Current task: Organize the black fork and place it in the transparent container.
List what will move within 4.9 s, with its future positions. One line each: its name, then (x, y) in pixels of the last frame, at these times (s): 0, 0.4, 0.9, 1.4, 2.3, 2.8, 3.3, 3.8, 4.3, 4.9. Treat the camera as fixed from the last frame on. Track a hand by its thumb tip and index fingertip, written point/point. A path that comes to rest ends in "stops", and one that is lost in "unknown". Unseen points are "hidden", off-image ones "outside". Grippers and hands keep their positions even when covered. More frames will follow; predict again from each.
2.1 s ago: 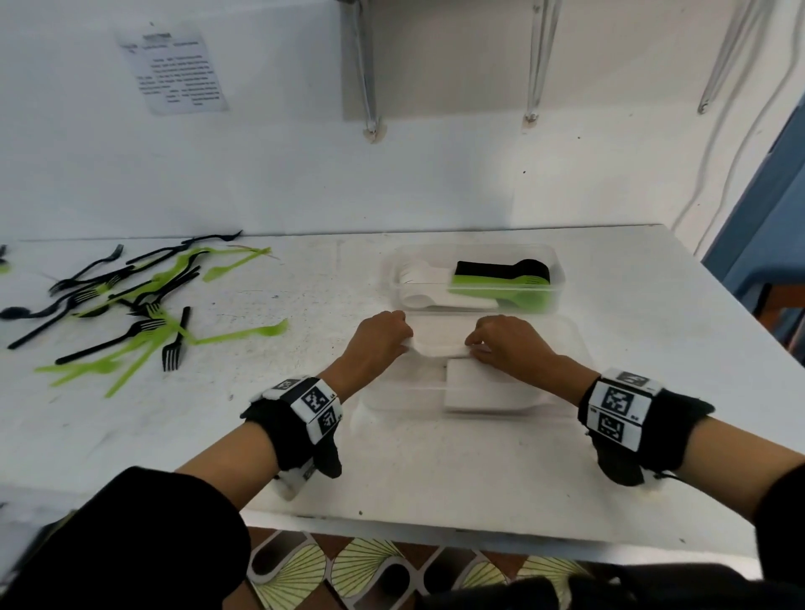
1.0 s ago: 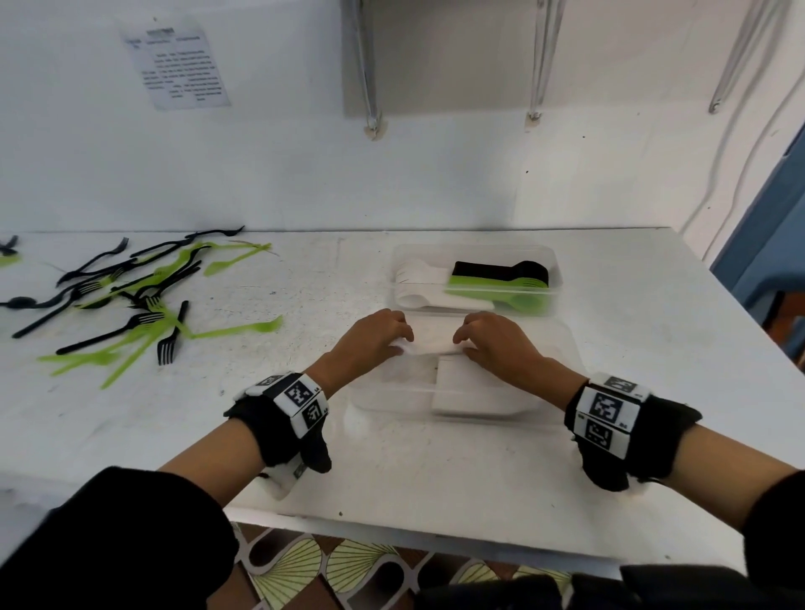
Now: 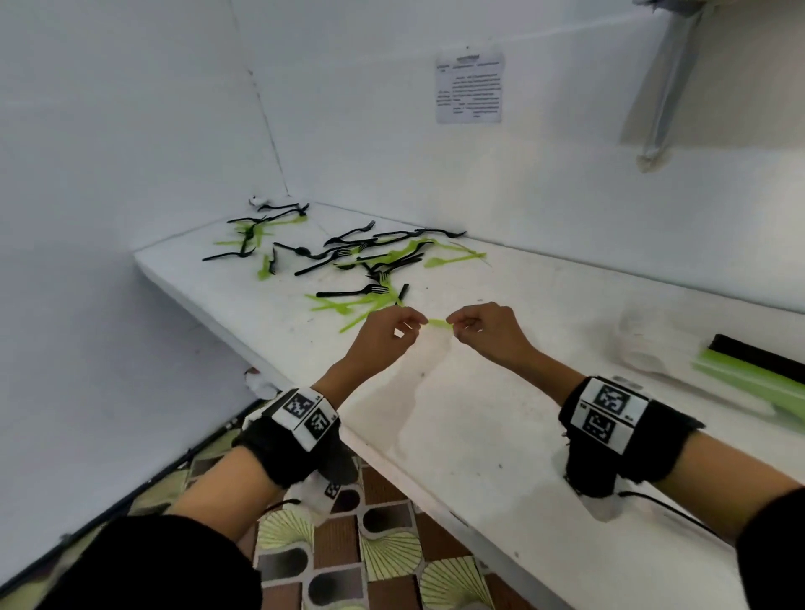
bunch of black plastic forks: hidden hidden hidden (388, 246) (406, 260) (432, 240) (392, 263) (417, 244) (434, 222) (453, 231)
black plastic fork: (352, 292) (352, 292) (352, 284) (363, 291) (372, 243) (387, 257) (368, 219) hidden hidden (404, 235)
left hand: (411, 331)/(423, 324) (337, 299)/(349, 294) (340, 285)/(351, 282) (376, 284)/(378, 283) (372, 244)/(382, 245) (383, 262)/(391, 267) (376, 205)/(384, 197) (416, 245)/(416, 239) (426, 247)/(425, 243) (417, 222)/(414, 224)
right hand: (460, 329)/(445, 323) (397, 321)/(384, 306) (389, 313)/(382, 311) (381, 235)/(383, 229) (398, 270)/(400, 265) (425, 238)/(429, 240) (377, 271)/(384, 272) (401, 252)/(403, 245) (434, 200)/(431, 203) (444, 215)/(445, 218)

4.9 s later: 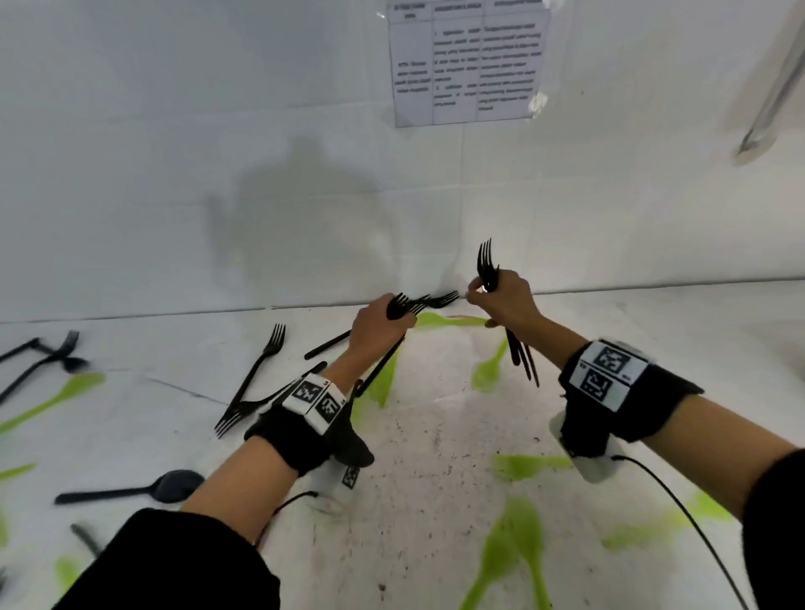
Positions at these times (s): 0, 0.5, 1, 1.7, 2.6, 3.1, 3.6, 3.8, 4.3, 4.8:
bunch of black plastic forks: (506, 314) (468, 301) (520, 264) (586, 304) outside outside outside outside outside outside
black plastic fork: (387, 342) (348, 328) (354, 323) (362, 316) outside hidden hidden hidden hidden hidden
left hand: (414, 314)/(406, 317) (358, 289)/(374, 281) (386, 323)/(373, 314) (399, 285)/(401, 274) outside outside outside outside outside outside
right hand: (469, 289)/(474, 295) (443, 299)/(464, 301) (486, 241)/(497, 234) (543, 302)/(564, 289) outside outside outside outside outside outside

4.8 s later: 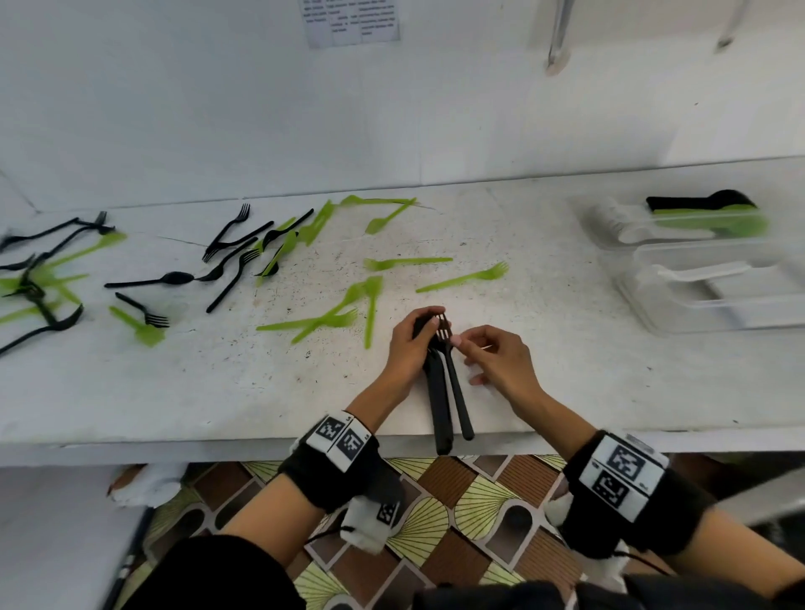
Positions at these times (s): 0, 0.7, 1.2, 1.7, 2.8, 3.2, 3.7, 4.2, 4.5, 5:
bunch of black plastic forks: (439, 381) (420, 361) (421, 357) (421, 353) (477, 308) (520, 340) (529, 347) (577, 326) (623, 329) (726, 314)
black plastic fork: hidden hidden hidden hidden hidden (486, 353) (487, 344) (535, 317) (597, 321) (716, 327)
left hand: (432, 319)/(442, 310) (430, 291)/(424, 285) (438, 290)/(441, 280) (436, 281)/(431, 284) (449, 277)/(444, 260) (515, 287)/(511, 269) (475, 301)/(451, 304) (565, 251)/(577, 254) (653, 255)/(637, 260) (773, 241)/(783, 238)
right hand: (452, 335)/(457, 339) (432, 344)/(432, 335) (428, 331)/(425, 330) (418, 336)/(416, 323) (471, 307)/(472, 308) (511, 337)/(513, 343) (523, 343)/(521, 343) (572, 315)/(568, 313) (627, 319)/(619, 319) (739, 294)/(706, 306)

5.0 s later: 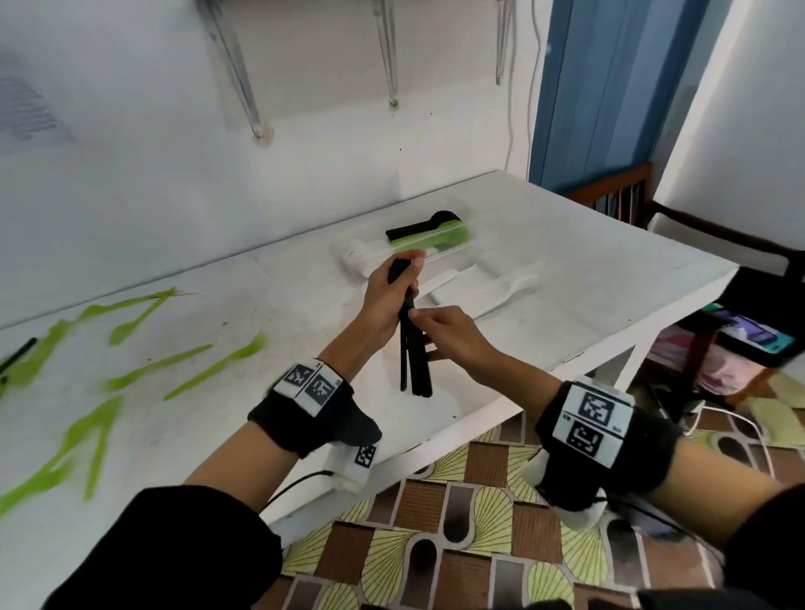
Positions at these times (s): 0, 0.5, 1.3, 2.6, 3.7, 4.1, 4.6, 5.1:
bunch of black plastic forks: (414, 330) (430, 266) (424, 297) (418, 297) hidden hidden hidden hidden
left hand: (420, 262)/(423, 258) (420, 225)/(423, 219) (403, 307)/(406, 295) (394, 303)/(397, 290) outside outside outside outside
right hand: (411, 311)/(403, 326) (425, 258)/(421, 265) (441, 298)/(423, 290) (442, 283)/(425, 285) outside outside outside outside

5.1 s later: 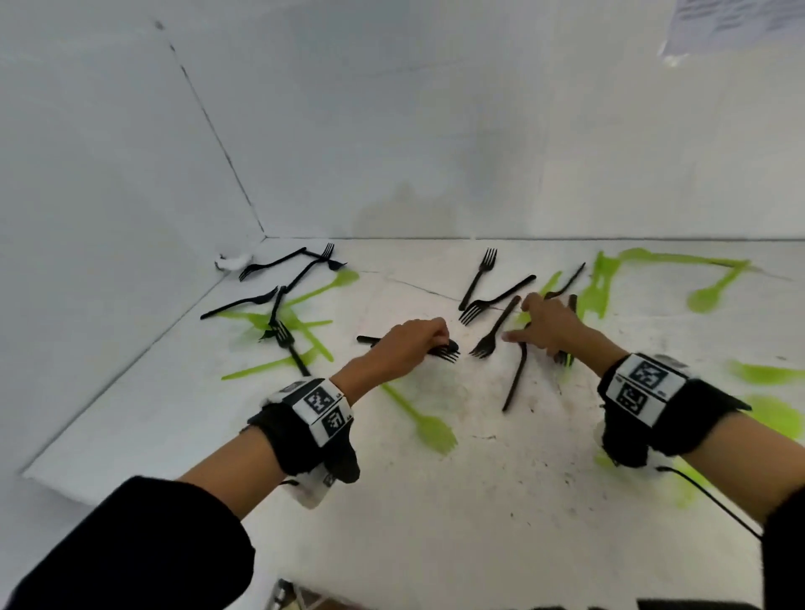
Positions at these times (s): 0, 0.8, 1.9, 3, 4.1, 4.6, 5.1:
bunch of black plastic forks: hidden (614, 297) (604, 246) (557, 270) (504, 275) (515, 298) (505, 299)
black plastic fork: (415, 346) (466, 313) (453, 275) (425, 303) (422, 280) (459, 280) (454, 296)
green plastic fork: hidden (576, 310) (561, 254) (469, 348) stops
left hand: (439, 336)/(439, 344) (487, 357)/(505, 349) (503, 287)/(500, 280) (474, 321)/(474, 305) (425, 233)/(434, 236) (453, 230)/(465, 234) (464, 246)/(474, 243)
right hand: (503, 337)/(525, 308) (592, 273)/(575, 274) (585, 242)/(578, 239) (541, 275)/(546, 267) (478, 268)/(487, 265) (486, 273)/(491, 272) (484, 271)/(475, 268)

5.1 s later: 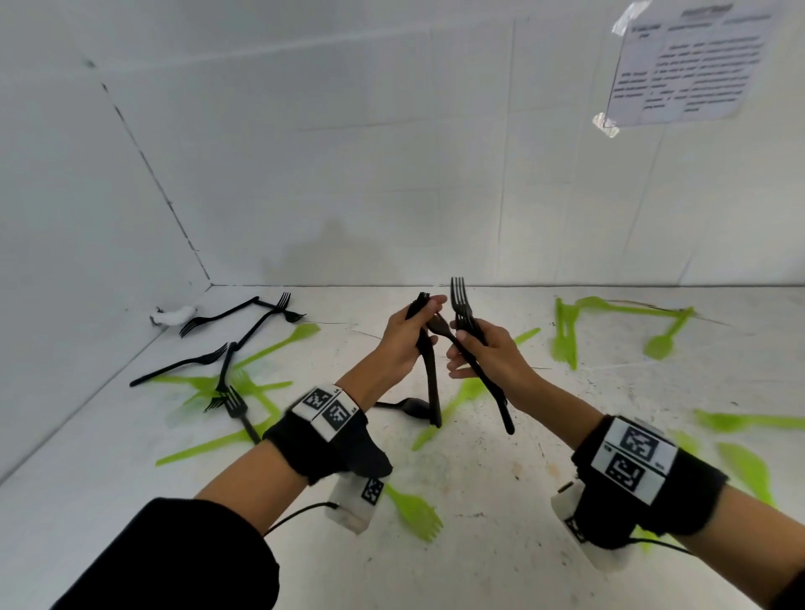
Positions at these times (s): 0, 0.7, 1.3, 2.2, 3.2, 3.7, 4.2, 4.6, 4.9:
bunch of black plastic forks: (481, 358) (442, 364) (433, 373) (441, 385) (483, 403) (530, 397) outside outside hidden
black plastic spoon: (400, 406) (400, 406) (400, 406) (400, 406) (405, 409) (511, 407) hidden hidden hidden
left hand: (435, 303)/(445, 300) (427, 308)/(439, 310) (422, 306)/(430, 317) (427, 314)/(430, 327) (410, 435)/(426, 405) (512, 370)/(522, 340) (799, 493)/outside outside unknown
right hand: (458, 329)/(448, 326) (449, 354)/(448, 347) (486, 332)/(481, 331) (432, 374)/(435, 367) (472, 396)/(471, 394) (520, 388)/(516, 376) outside/(797, 526) outside unknown

